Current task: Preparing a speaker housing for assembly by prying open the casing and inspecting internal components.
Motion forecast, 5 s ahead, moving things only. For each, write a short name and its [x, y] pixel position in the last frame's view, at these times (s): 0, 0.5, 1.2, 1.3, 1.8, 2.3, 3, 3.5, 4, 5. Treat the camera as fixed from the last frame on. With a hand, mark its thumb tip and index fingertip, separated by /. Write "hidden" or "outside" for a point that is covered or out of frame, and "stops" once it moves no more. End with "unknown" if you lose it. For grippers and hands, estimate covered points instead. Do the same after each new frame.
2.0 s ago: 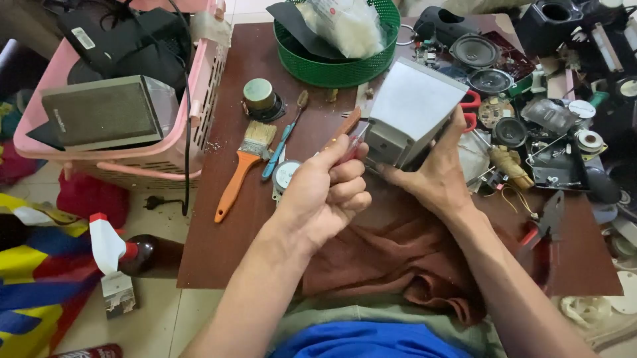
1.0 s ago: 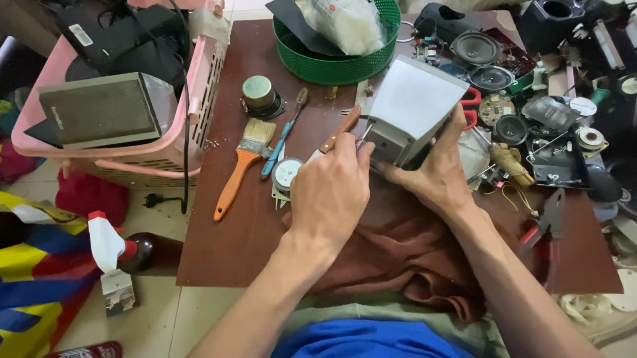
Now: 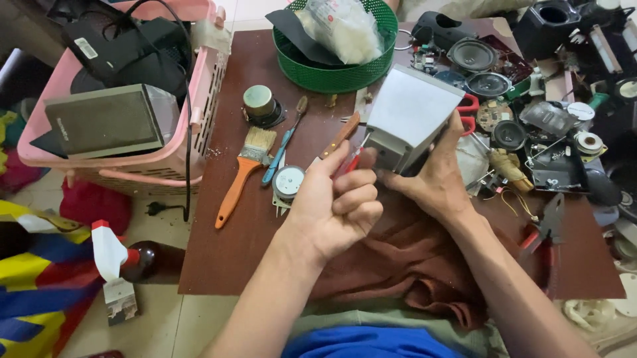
silver speaker housing shell: [408, 117] [409, 118] [410, 117] [410, 117] [409, 118] [411, 118] [408, 116] [407, 115] [416, 133] [391, 131]
red-handled screwdriver: [355, 159] [358, 155] [363, 147] [350, 159] [362, 149] [363, 149] [350, 164] [337, 181] [347, 184] hidden
left hand: [346, 137]/[358, 157] [382, 148]/[356, 172] [375, 149]/[355, 165] [376, 148]/[372, 163] [377, 152]/[351, 167] [352, 142]/[379, 158] [367, 152]/[369, 169] [344, 181]/[353, 194] [347, 198]/[343, 186] [411, 180]/[358, 153]
right hand: [371, 174]/[442, 102] [369, 173]/[445, 100] [372, 174]/[444, 103] [373, 174]/[443, 104] [369, 174]/[442, 102] [369, 170]/[444, 96] [369, 172]/[445, 100] [369, 171]/[445, 100] [393, 153]/[461, 124] [437, 116]/[427, 128]

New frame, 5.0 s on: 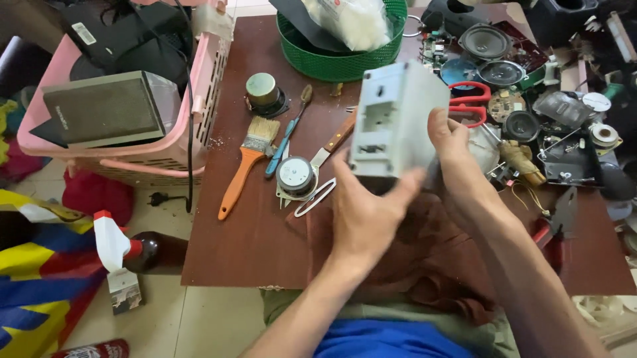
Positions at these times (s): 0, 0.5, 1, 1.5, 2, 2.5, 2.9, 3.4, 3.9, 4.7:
silver speaker housing shell: [396, 124] [401, 135] [370, 122] [367, 128] [368, 129] [347, 102] [296, 97] [302, 97] [307, 95] [351, 104]
grey speaker front panel with driver: hidden [446, 152] [434, 154] [432, 153] [432, 153] [438, 152] [435, 153] [436, 154] [443, 154] [458, 155]
left hand: [416, 176]/[361, 148] [391, 153]/[356, 149] [348, 137]/[353, 149] [328, 135]/[351, 152] [332, 134]/[353, 153] [292, 128]/[335, 141] [252, 132]/[290, 134] [255, 133]/[295, 136] [257, 130]/[303, 133] [359, 149]/[314, 126]
right hand: [445, 109]/[433, 122] [452, 124]/[424, 126] [481, 120]/[431, 114] [479, 114]/[431, 116] [476, 113]/[428, 114] [491, 113]/[428, 123] [487, 115]/[422, 126] [488, 115]/[423, 126] [505, 126]/[416, 129] [509, 133]/[432, 120]

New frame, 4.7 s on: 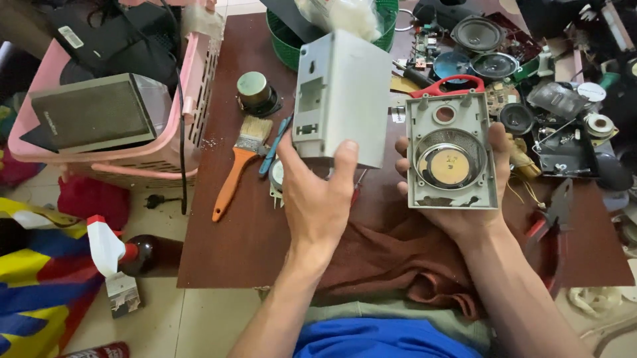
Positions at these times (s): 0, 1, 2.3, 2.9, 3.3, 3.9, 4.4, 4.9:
silver speaker housing shell: [341, 101] [370, 115] [370, 115] [370, 115] [370, 115] [370, 115] [370, 115] [346, 109]
grey speaker front panel with driver: [451, 151] [451, 171] [427, 173] [426, 172] [425, 172] [426, 174] [419, 175] [408, 191]
left hand: [349, 148]/[304, 125] [430, 175]/[418, 185] [424, 171]/[425, 180] [424, 170]/[424, 179] [422, 170]/[425, 178] [423, 172]/[425, 181] [415, 174]/[417, 180] [400, 176]/[401, 189]
right hand: [502, 128]/[424, 116] [488, 160]/[429, 127] [583, 160]/[587, 161] [554, 161]/[563, 156] [550, 165]/[554, 159] [548, 166]/[545, 156] [543, 127]/[544, 117] [363, 120]/[398, 85]

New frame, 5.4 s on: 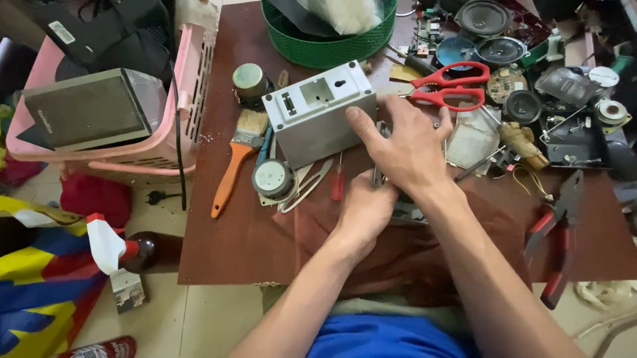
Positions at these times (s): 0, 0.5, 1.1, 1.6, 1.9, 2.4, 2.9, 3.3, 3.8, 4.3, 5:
silver speaker housing shell: [320, 113] [303, 135] [295, 140] stops
small round speaker driver with silver magnet: [273, 180] [261, 191] [248, 193] stops
wooden-handled knife: [300, 169] [289, 182] [279, 186] stops
left hand: [402, 181]/[402, 183] [394, 179]/[401, 182] [409, 176]/[407, 186] [401, 173]/[403, 183] [408, 174]/[400, 188] [408, 173]/[401, 188] [412, 172]/[402, 188] stops
right hand: [350, 107]/[374, 107] [364, 129]/[370, 150] [372, 98]/[350, 99] [405, 91]/[410, 91] [428, 116]/[420, 101] [412, 124]/[413, 93] [415, 123]/[404, 92] [410, 123]/[395, 98] [403, 124]/[400, 90] [409, 120]/[399, 108] [401, 124]/[400, 117]

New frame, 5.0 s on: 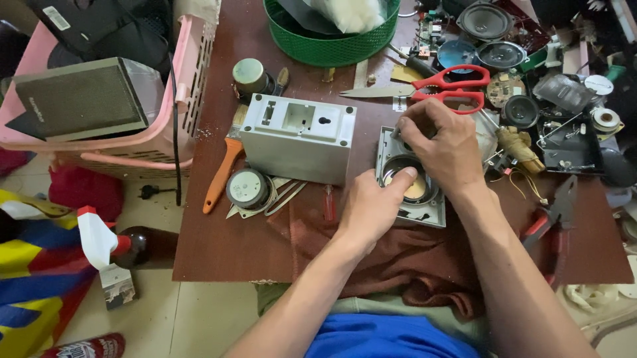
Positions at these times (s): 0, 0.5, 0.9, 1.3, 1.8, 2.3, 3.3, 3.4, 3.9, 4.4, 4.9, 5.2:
silver speaker housing shell: [299, 137] [299, 137] [299, 137] [299, 137] [299, 137] [299, 137] [299, 137] [299, 137] [299, 137] [299, 137] [316, 136] [326, 123]
grey speaker front panel with driver: [411, 177] [411, 176] [409, 176] [409, 177] [411, 175] [413, 175] [414, 150] [412, 150] [410, 154] [406, 163] [403, 173] [403, 173]
left hand: [417, 173]/[404, 189] [417, 173]/[407, 189] [417, 172]/[407, 188] [419, 172]/[406, 187] [419, 170]/[409, 186] [420, 172]/[410, 188] [419, 159]/[387, 155] [414, 156]/[376, 139] [410, 172]/[408, 148] [286, 158]/[235, 87] [308, 165]/[259, 112] [363, 146]/[273, 126]
right hand: [403, 124]/[402, 117] [400, 123]/[399, 116] [410, 124]/[399, 111] [400, 124]/[400, 116] [402, 121]/[393, 118] [402, 122]/[400, 116] [431, 153]/[434, 152] [427, 154]/[430, 153] [415, 158]/[419, 155] [439, 154]/[444, 154] [447, 152]/[454, 156] [444, 151]/[447, 156]

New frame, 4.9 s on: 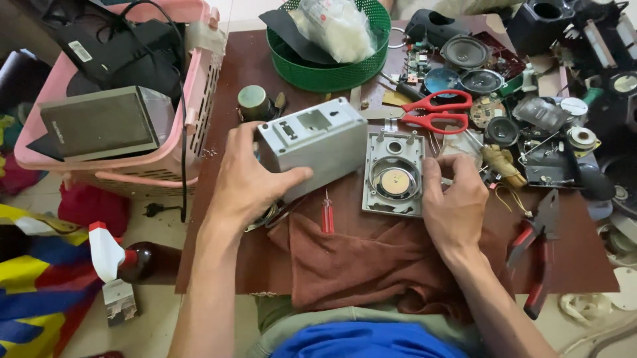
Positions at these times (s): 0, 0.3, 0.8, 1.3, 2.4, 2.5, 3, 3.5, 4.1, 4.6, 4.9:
silver speaker housing shell: [314, 147] [323, 133] [363, 146] [369, 147] [376, 136] [377, 136] [378, 138] [381, 141] [386, 159] [381, 163] [380, 162]
left hand: [306, 175]/[263, 127] [354, 155]/[275, 139] [388, 179]/[321, 142] [390, 205]/[330, 151] [391, 189]/[338, 129] [392, 189]/[338, 129] [391, 193]/[339, 133] [389, 198]/[342, 135] [382, 215]/[344, 151] stops
right hand: [430, 163]/[437, 166] [429, 162]/[432, 167] [417, 176]/[412, 185] [413, 172]/[407, 179] [410, 171]/[402, 176] [410, 171]/[403, 175] [409, 170]/[402, 176] [401, 173]/[395, 177] [455, 111]/[455, 102] [410, 108]/[400, 92] [407, 106]/[399, 93]

